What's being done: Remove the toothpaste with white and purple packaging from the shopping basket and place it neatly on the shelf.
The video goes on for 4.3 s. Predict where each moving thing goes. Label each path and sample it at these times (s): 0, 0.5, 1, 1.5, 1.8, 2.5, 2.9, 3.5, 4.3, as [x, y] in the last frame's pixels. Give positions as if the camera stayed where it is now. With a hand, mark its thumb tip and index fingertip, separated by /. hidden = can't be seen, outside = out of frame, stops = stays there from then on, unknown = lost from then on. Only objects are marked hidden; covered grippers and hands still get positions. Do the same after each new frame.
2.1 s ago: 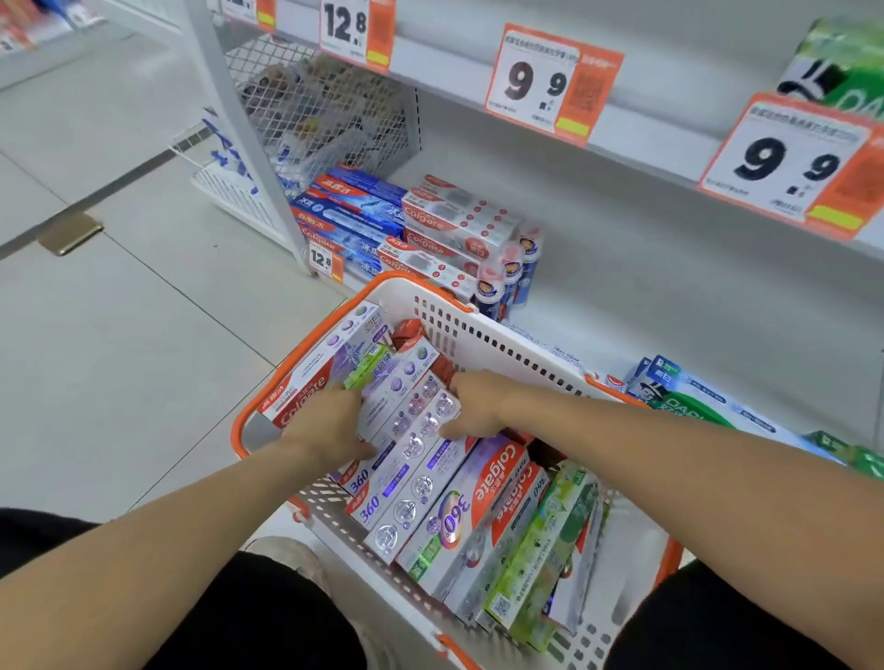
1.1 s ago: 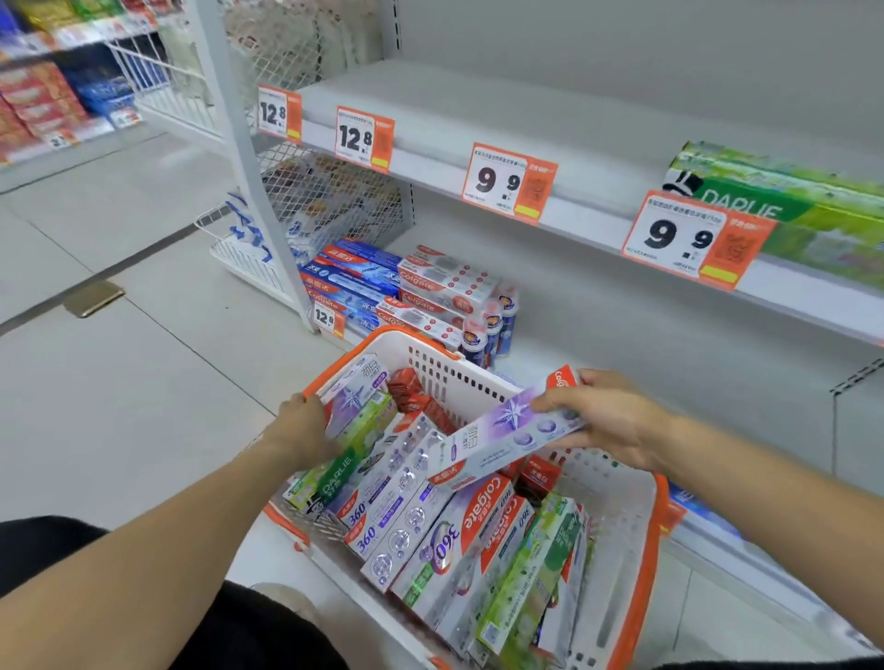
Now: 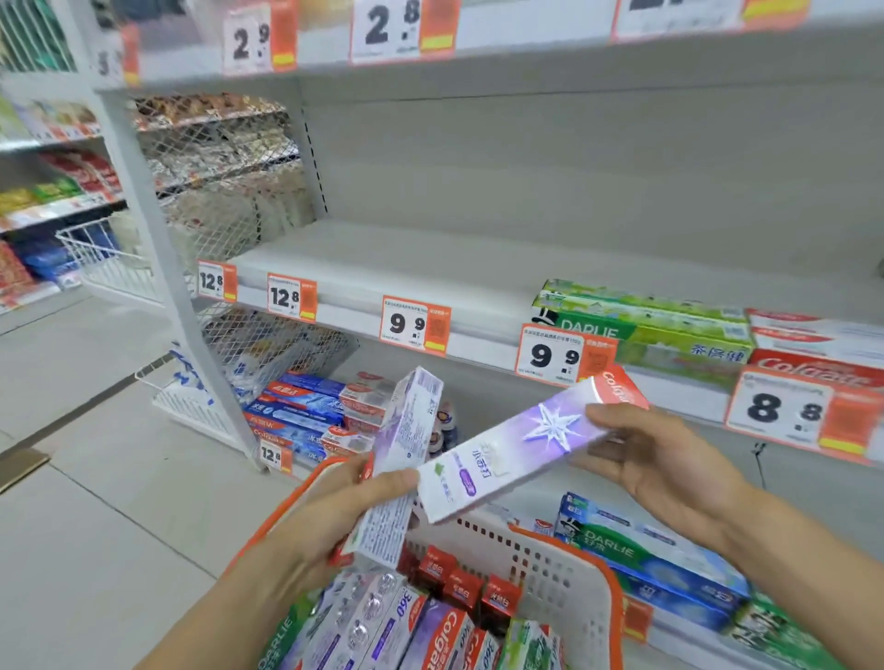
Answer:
white and purple Colgate box with star: [532, 442] [571, 515] [516, 482] [518, 448] [569, 464] [806, 266] [837, 322] [869, 285] [869, 285]
white and purple Colgate box with star: [396, 467] [511, 527] [466, 497] [457, 452] [509, 445] [633, 337] [707, 338] [848, 333] [880, 327]
left hand: [430, 492]/[414, 465] [563, 565]/[513, 484] [542, 513]/[514, 458] [526, 447]/[488, 411] [578, 467]/[541, 403] [706, 330]/[652, 296] [781, 342]/[722, 293] [744, 378]/[733, 316] [795, 340]/[743, 250]
right hand: [584, 420]/[569, 411] [552, 428]/[597, 413] [538, 485]/[518, 463] [536, 484]/[531, 425] [589, 437]/[579, 368] outside outside outside outside

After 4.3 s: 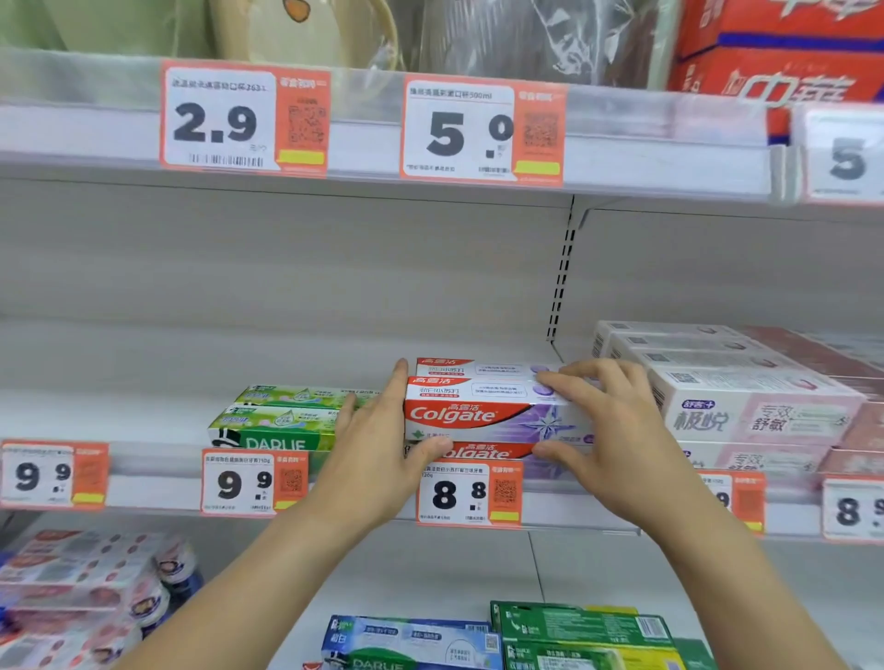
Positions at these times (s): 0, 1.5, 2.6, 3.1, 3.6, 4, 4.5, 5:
white and purple Colgate box with star: [500, 407] [517, 411] [463, 398] stops
left hand: [449, 427]/[405, 347] [428, 444]/[389, 383] outside outside outside outside outside outside
right hand: [533, 442]/[540, 367] [553, 443]/[550, 374] outside outside outside outside outside outside

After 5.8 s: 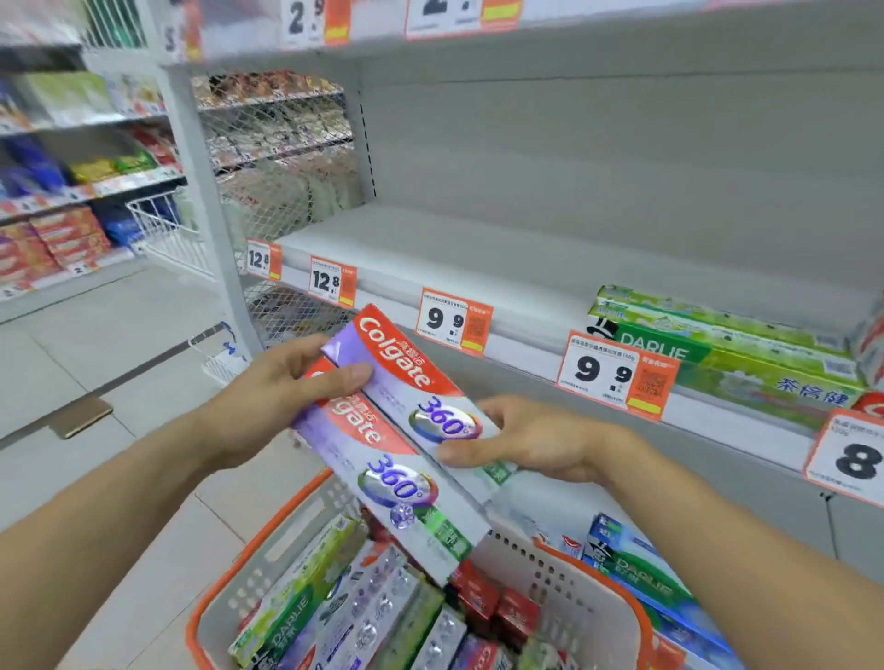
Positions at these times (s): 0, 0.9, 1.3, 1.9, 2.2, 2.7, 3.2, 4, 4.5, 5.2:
Colgate 360 box with green label: [421, 398] [344, 251] [334, 199] [371, 234] stops
Colgate 360 box with green label: [394, 470] [304, 290] [333, 258] [376, 264] [365, 261] [372, 268] stops
Colgate 360 box with purple label: hidden hidden hidden hidden hidden [314, 595] [330, 593] [321, 541] [294, 531] [276, 401]
Colgate 360 box with purple label: hidden hidden hidden hidden hidden [347, 646] [347, 646] [347, 646] [342, 588] [335, 400]
left hand: [366, 382]/[373, 369] [239, 248]/[264, 269] [281, 231]/[265, 226] [336, 288]/[310, 231] [323, 291]/[300, 238] [334, 474]/[339, 456] [328, 625]/[313, 609] [355, 536]/[360, 521] [349, 528]/[355, 509] [286, 352]/[314, 384]
right hand: [439, 455]/[429, 440] [354, 220]/[389, 218] [348, 213]/[348, 179] [395, 240]/[391, 237] [389, 223]/[394, 210] [375, 528]/[381, 512] [358, 574]/[393, 533] [362, 502]/[370, 470] [367, 586]/[389, 549] [393, 406]/[390, 425]

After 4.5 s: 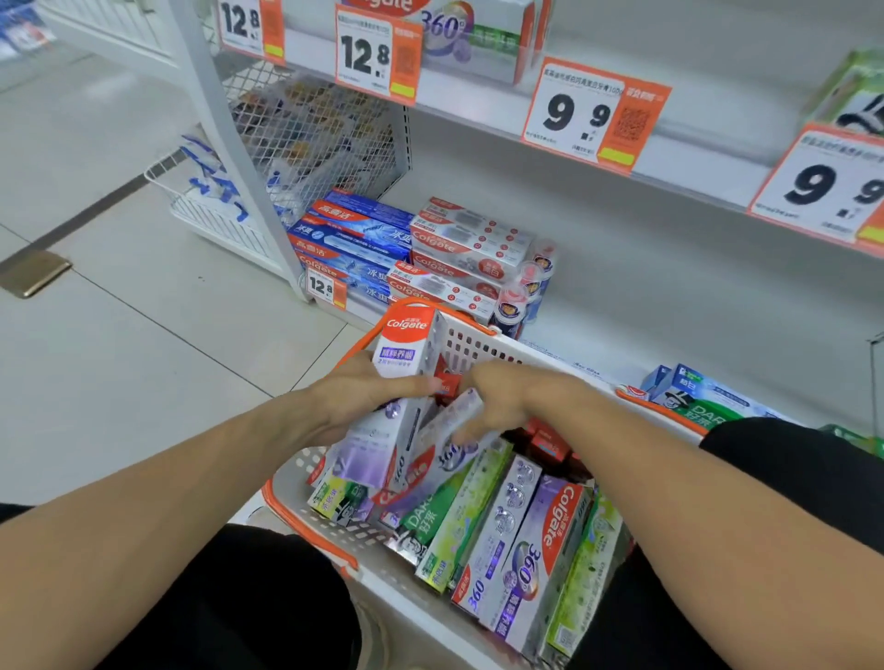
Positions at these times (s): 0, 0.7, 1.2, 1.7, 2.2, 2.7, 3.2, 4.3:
Colgate 360 box with purple label: [388, 401] [356, 240] [334, 183] [214, 65] outside outside outside outside
Colgate 360 box with purple label: [435, 450] [460, 233] [413, 146] outside outside outside outside outside
left hand: [445, 394]/[436, 371] [353, 162]/[385, 217] [396, 165]/[389, 173] [251, 33]/[260, 54] outside outside outside outside
right hand: [455, 445]/[464, 408] [509, 247]/[489, 274] [437, 261]/[430, 212] outside outside outside outside outside

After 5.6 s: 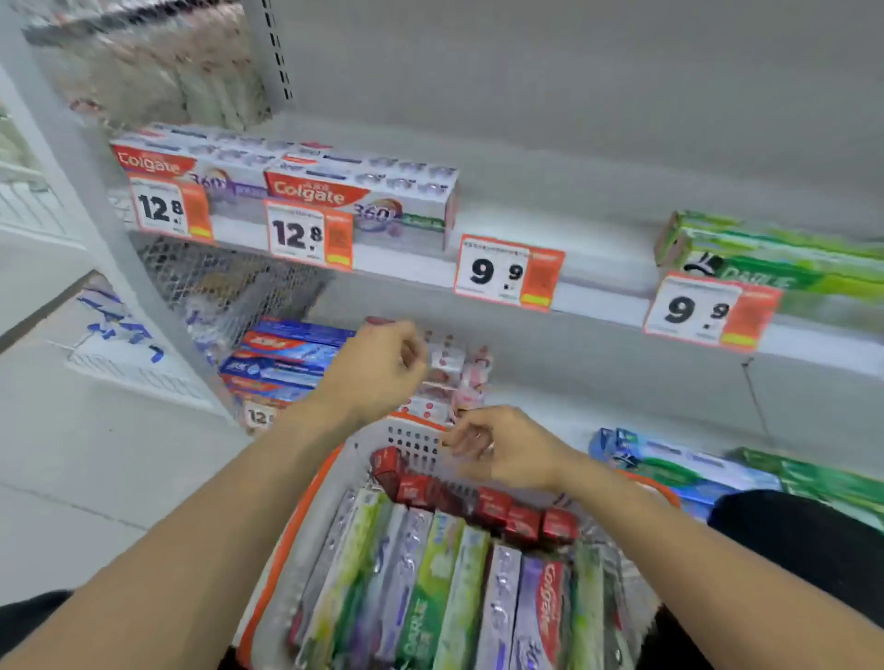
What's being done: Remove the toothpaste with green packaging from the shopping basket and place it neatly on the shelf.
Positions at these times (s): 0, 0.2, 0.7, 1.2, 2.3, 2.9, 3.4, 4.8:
green Darlie toothpaste box: [587, 608] [587, 608] [587, 608] [626, 653] [654, 562] [706, 498] [688, 452] [691, 508]
green Darlie toothpaste box: [463, 597] [463, 597] [463, 597] [463, 597] [493, 637] [589, 540] [546, 515] [631, 564]
left hand: [422, 356]/[421, 363] [464, 506]/[461, 501] [498, 607]/[491, 551] [526, 592]/[530, 533] [521, 595]/[503, 531] [652, 501]/[635, 443] [586, 404]/[542, 388] [687, 487]/[669, 434]
right hand: [462, 471]/[455, 449] [537, 552]/[526, 517] [577, 614]/[584, 528] [588, 594]/[583, 535] [627, 548]/[621, 500] [706, 441]/[700, 456] [718, 462]/[712, 440] [666, 493]/[671, 368]

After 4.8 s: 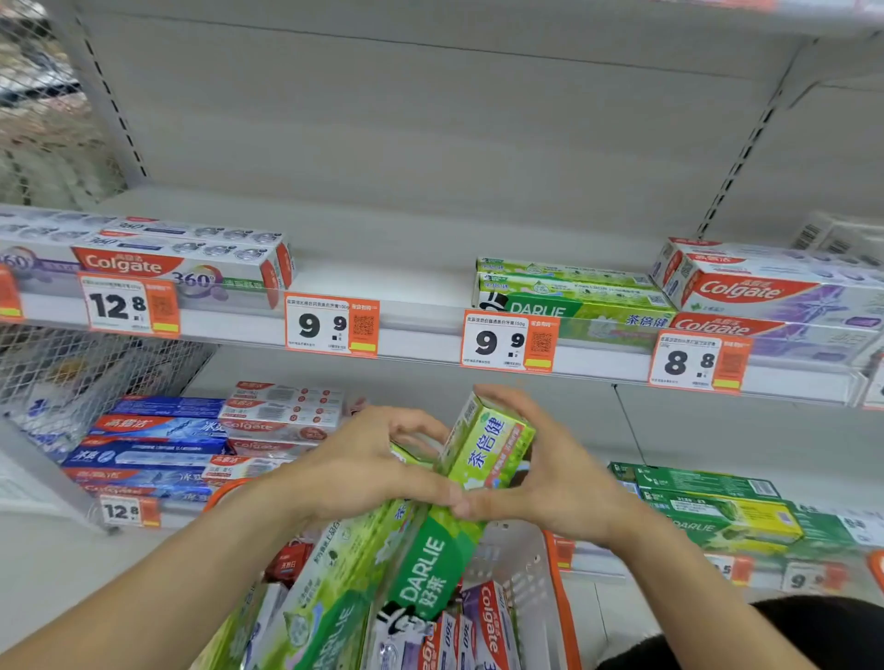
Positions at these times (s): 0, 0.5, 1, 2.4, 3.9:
green Darlie toothpaste box: [453, 518] [552, 304] [529, 226] [546, 247] [546, 247]
green Darlie toothpaste box: [338, 580] [395, 493] [419, 384] [496, 325] [524, 157]
left hand: [464, 499]/[465, 453] [477, 377]/[454, 328] [460, 253]/[411, 214] [428, 275]/[418, 301] [485, 240]/[444, 214]
right hand: [453, 509]/[469, 392] [610, 296]/[644, 233] [583, 228]/[561, 173] [531, 312]/[524, 326] [534, 211]/[547, 143]

